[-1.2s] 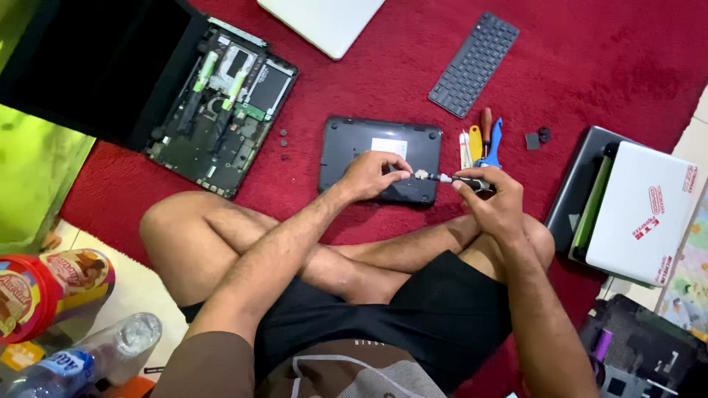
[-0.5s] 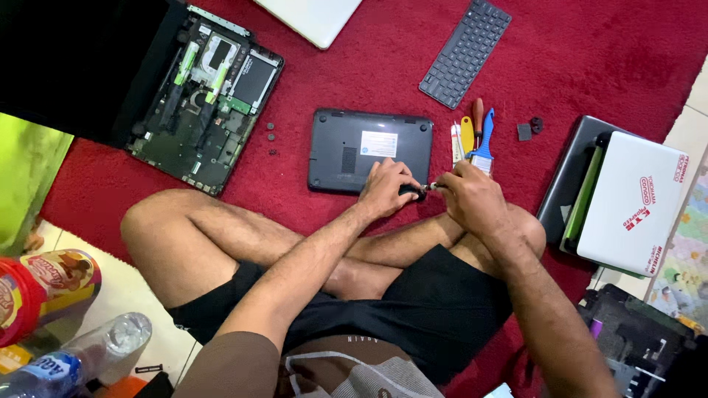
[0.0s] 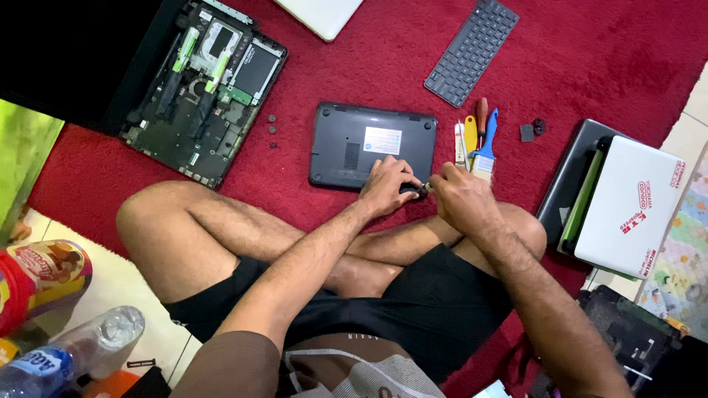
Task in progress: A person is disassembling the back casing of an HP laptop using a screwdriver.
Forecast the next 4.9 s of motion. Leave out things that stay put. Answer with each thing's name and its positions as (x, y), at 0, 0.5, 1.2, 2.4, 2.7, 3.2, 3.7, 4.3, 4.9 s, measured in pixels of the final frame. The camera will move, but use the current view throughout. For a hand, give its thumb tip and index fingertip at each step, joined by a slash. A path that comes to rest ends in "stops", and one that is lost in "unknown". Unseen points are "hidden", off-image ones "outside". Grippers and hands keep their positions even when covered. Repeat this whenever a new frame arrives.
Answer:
small black HP laptop: (372, 147) (372, 147) (372, 147) (372, 147) (372, 147) (372, 147) (372, 147) (371, 150) (371, 116)
black-handled screwdriver: (433, 188) (425, 188) (420, 190) (423, 186) (424, 185) (428, 186) (432, 185) (448, 141) (451, 155)
left hand: (417, 195)/(419, 186) (413, 198)/(418, 179) (418, 194)/(426, 181) (324, 139)/(323, 110) (318, 141)/(315, 120) (320, 146)/(314, 121) (322, 148)/(315, 122) (328, 141)/(313, 121) (316, 107)/(295, 81)
right hand: (435, 192)/(435, 189) (428, 185)/(423, 177) (434, 186)/(428, 165) (428, 185)/(416, 163) (425, 189)/(420, 171) (429, 191)/(435, 188) (439, 188)/(439, 184) (439, 159)/(440, 151) (444, 124)/(447, 128)

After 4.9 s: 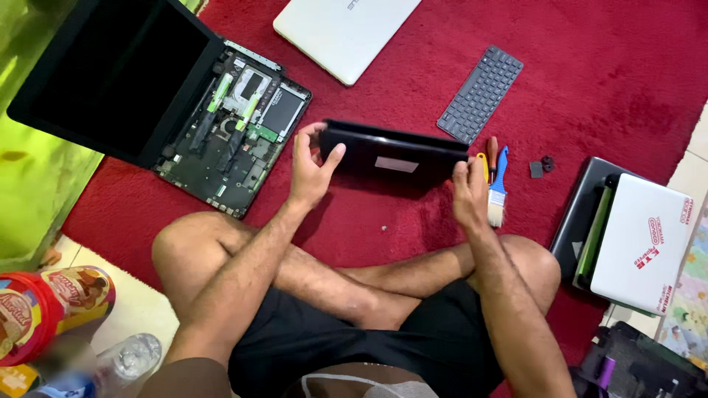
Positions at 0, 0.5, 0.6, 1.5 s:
small black HP laptop: (392, 156) (386, 179) (385, 181) (388, 165)
black-handled screwdriver: (467, 192) (472, 207) stops
left hand: (343, 148)/(323, 125) (336, 177)/(321, 165) (339, 198)/(330, 180) (339, 229)/(317, 193)
right hand: (460, 163)/(462, 166) (450, 170)/(455, 163) (451, 155)/(456, 157) (449, 130)/(453, 132)

